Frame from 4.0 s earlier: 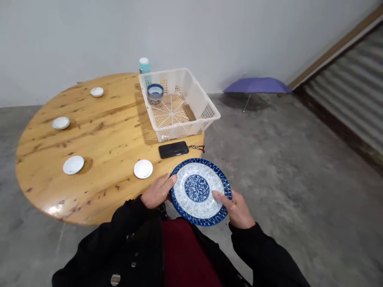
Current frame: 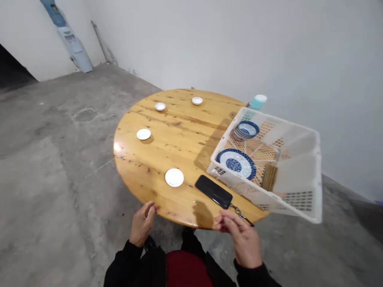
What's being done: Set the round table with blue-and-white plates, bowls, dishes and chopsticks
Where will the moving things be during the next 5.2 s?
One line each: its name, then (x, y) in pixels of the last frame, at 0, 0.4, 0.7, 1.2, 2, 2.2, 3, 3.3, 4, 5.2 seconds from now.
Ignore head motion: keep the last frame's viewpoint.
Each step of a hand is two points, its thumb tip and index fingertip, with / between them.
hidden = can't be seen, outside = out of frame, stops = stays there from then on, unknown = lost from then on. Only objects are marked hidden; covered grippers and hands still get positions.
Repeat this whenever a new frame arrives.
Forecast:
small white dish: (197, 100) (197, 100) (197, 100) (197, 100) (197, 100) (197, 100) (197, 100) (197, 100) (204, 101) (166, 108)
left hand: (154, 206)/(156, 204) (94, 242)/(104, 236) (80, 217)/(90, 215) (76, 159)/(82, 165) (73, 116)/(79, 122) (88, 111)/(94, 117) (136, 84)/(137, 90) (161, 85)/(159, 88) (200, 95)/(199, 97) unknown
right hand: (224, 214)/(220, 212) (111, 239)/(117, 237) (93, 216)/(97, 217) (96, 160)/(96, 160) (80, 123)/(81, 123) (92, 117)/(91, 116) (131, 94)/(132, 97) (132, 100)/(134, 106) (142, 99)/(141, 105) (163, 106)/(164, 111)

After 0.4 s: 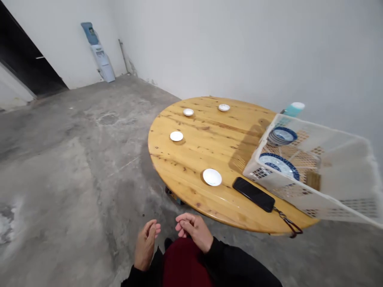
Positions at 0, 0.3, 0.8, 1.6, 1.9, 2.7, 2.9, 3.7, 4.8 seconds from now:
small white dish: (224, 108) (224, 108) (224, 108) (224, 108) (224, 108) (224, 108) (224, 108) (230, 105) (193, 112)
left hand: (156, 223)/(157, 222) (138, 201)/(140, 203) (125, 151)/(126, 158) (114, 116)/(116, 122) (126, 112)/(129, 118) (168, 90)/(167, 95) (191, 90)/(188, 93) (226, 100)/(225, 102) unknown
right hand: (176, 220)/(176, 222) (149, 202)/(149, 203) (138, 155)/(138, 155) (120, 122)/(120, 122) (129, 117)/(128, 117) (164, 98)/(164, 101) (166, 103)/(166, 109) (173, 103)/(171, 108) (191, 110)/(192, 115)

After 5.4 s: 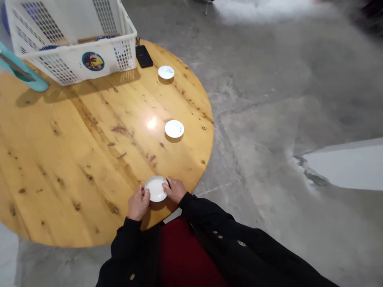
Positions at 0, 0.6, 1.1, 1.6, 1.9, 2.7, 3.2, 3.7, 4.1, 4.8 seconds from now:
small white dish: (156, 189) (234, 178) (227, 137) (184, 130) (173, 132) (170, 138) (189, 112) (213, 74) (194, 65) (165, 80)
left hand: (148, 189)/(147, 193) (236, 177)/(236, 179) (228, 133)/(227, 138) (187, 130)/(187, 133) (176, 134)/(175, 137) (172, 134)/(169, 139) (192, 103)/(192, 109) (216, 60)/(219, 65) (198, 52)/(200, 58) (169, 71)/(165, 79)
right hand: (164, 183)/(165, 184) (252, 174)/(245, 176) (239, 129)/(235, 133) (192, 118)/(191, 121) (180, 121)/(178, 121) (175, 125)/(175, 126) (195, 98)/(196, 101) (220, 55)/(216, 64) (201, 49)/(199, 56) (168, 65)/(164, 71)

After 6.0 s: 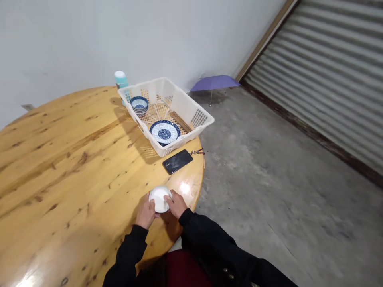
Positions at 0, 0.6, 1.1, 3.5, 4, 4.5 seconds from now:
small white dish: (160, 199) (223, 210) (237, 192) (159, 103) (162, 106) (162, 106)
left hand: (154, 198)/(154, 193) (228, 207)/(217, 201) (246, 191)/(233, 190) (161, 103)/(161, 104) (157, 83)/(158, 85) (157, 143)/(155, 145)
right hand: (167, 196)/(167, 197) (238, 207)/(230, 198) (253, 187)/(239, 181) unknown

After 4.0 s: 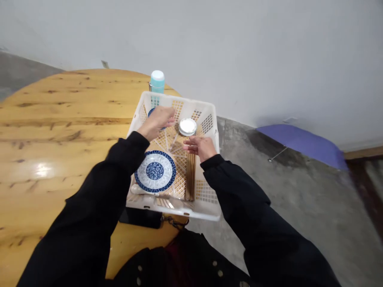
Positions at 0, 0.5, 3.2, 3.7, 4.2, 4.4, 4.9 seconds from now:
stack of blue-and-white plates: (155, 171) (155, 171) (157, 173) (176, 154) (147, 273) outside outside
left hand: (177, 110)/(177, 114) (71, 210)/(87, 199) unknown
right hand: (190, 138)/(190, 138) (221, 221)/(220, 213) (168, 170)/(168, 169) (191, 162)/(189, 157) (172, 262)/(168, 250) outside outside

